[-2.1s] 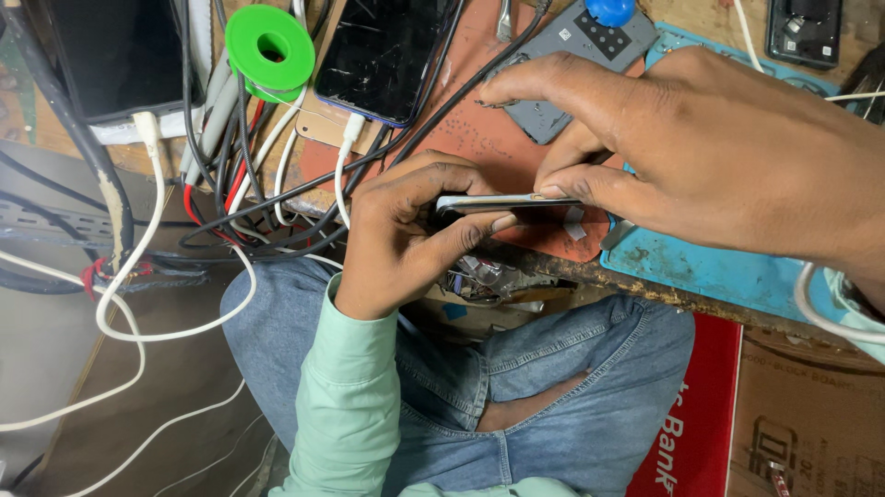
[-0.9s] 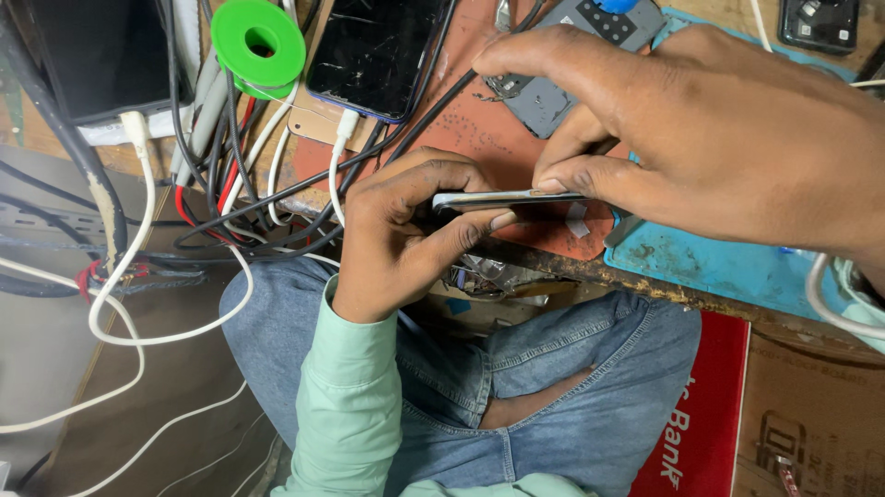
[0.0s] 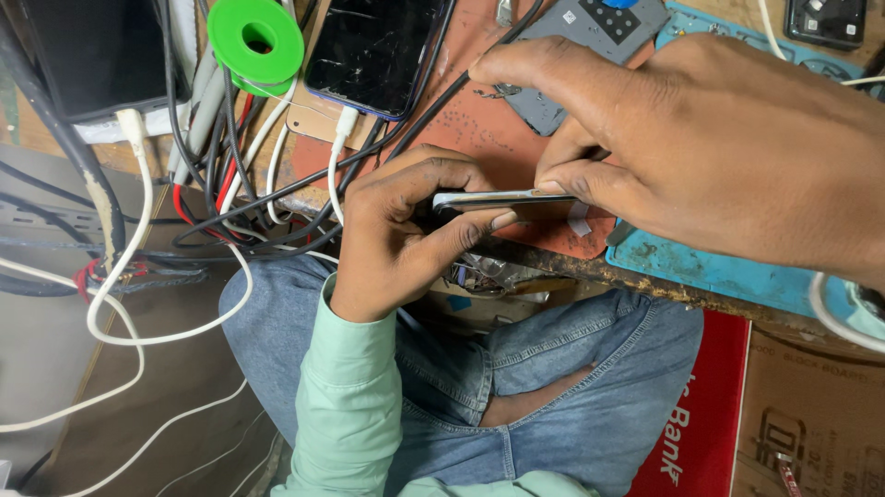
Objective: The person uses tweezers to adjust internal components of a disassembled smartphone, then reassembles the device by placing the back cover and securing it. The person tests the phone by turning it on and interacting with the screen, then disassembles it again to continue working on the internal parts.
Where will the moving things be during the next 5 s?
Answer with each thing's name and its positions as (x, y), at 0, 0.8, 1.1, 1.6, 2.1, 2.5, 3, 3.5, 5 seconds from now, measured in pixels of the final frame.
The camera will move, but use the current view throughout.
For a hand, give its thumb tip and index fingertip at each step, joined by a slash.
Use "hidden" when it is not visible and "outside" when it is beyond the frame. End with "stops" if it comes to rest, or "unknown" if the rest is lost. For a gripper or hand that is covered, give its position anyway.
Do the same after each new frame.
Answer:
opened smartphone without back cover: (519, 200) (533, 206) (536, 193) (532, 195) (547, 194) (573, 195) (573, 196) (571, 188) (563, 184)
metal tweezers: (621, 233) (621, 233) (621, 233) (621, 233) (662, 211) (717, 219) (719, 212) stops
green precision screwdriver: hidden (743, 117) (743, 117) (743, 117) (743, 117) (743, 117) (754, 112) (823, 16) (634, 172)
left hand: (489, 223)/(482, 194) (494, 226)/(484, 200) (495, 241)/(478, 188) (506, 255)/(500, 166) (513, 256)/(516, 171) (535, 256)/(550, 175) (521, 259)/(508, 163) (512, 241)/(504, 161) (508, 243)/(491, 181)
right hand: (550, 176)/(497, 63) (598, 234)/(592, 185) (584, 220)/(576, 200) (558, 253)/(556, 222) (697, 224)/(671, 187) (740, 239)/(743, 207) (737, 145)/(766, 102) (732, 75)/(880, 1) (611, 206)/(741, 147)

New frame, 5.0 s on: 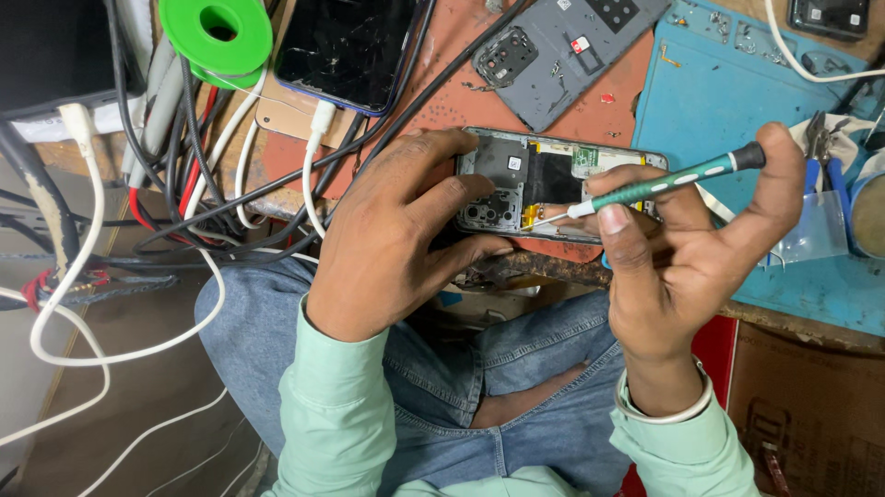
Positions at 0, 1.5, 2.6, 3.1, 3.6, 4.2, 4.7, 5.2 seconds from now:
opened smartphone without back cover: (560, 188) (578, 186) (554, 189) stops
green precision screwdriver: (650, 186) (623, 207) hidden (680, 198) outside outside outside (634, 87)
left hand: (501, 253)/(482, 186) (513, 247)/(506, 178) (520, 269)/(478, 237) (528, 271)/(477, 236) stops
right hand: (612, 212)/(755, 149) (545, 236)/(644, 143) (573, 244)/(672, 145) (584, 232)/(723, 134) outside outside (716, 32)/outside (581, 114)/(706, 7)

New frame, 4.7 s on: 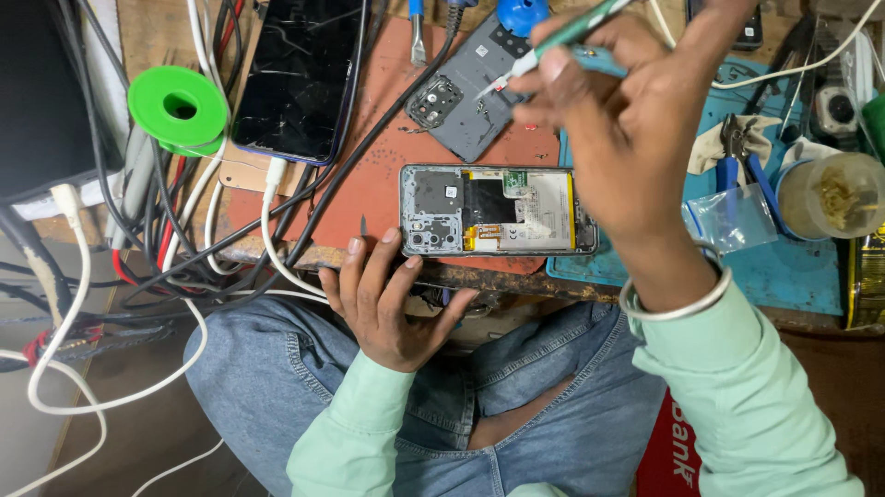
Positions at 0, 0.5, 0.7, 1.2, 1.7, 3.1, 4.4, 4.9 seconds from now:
green precision screwdriver: (567, 36) (488, 126) (487, 128) (486, 126) (486, 127) (483, 132) (408, 130) (416, 133)
right hand: (561, 73)/outside (469, 148)/(545, 56) (467, 150)/(541, 62) (465, 152)/(543, 68) (465, 151)/(540, 69) (461, 154)/(535, 76) (403, 176)/(420, 70) (400, 179)/(416, 66)

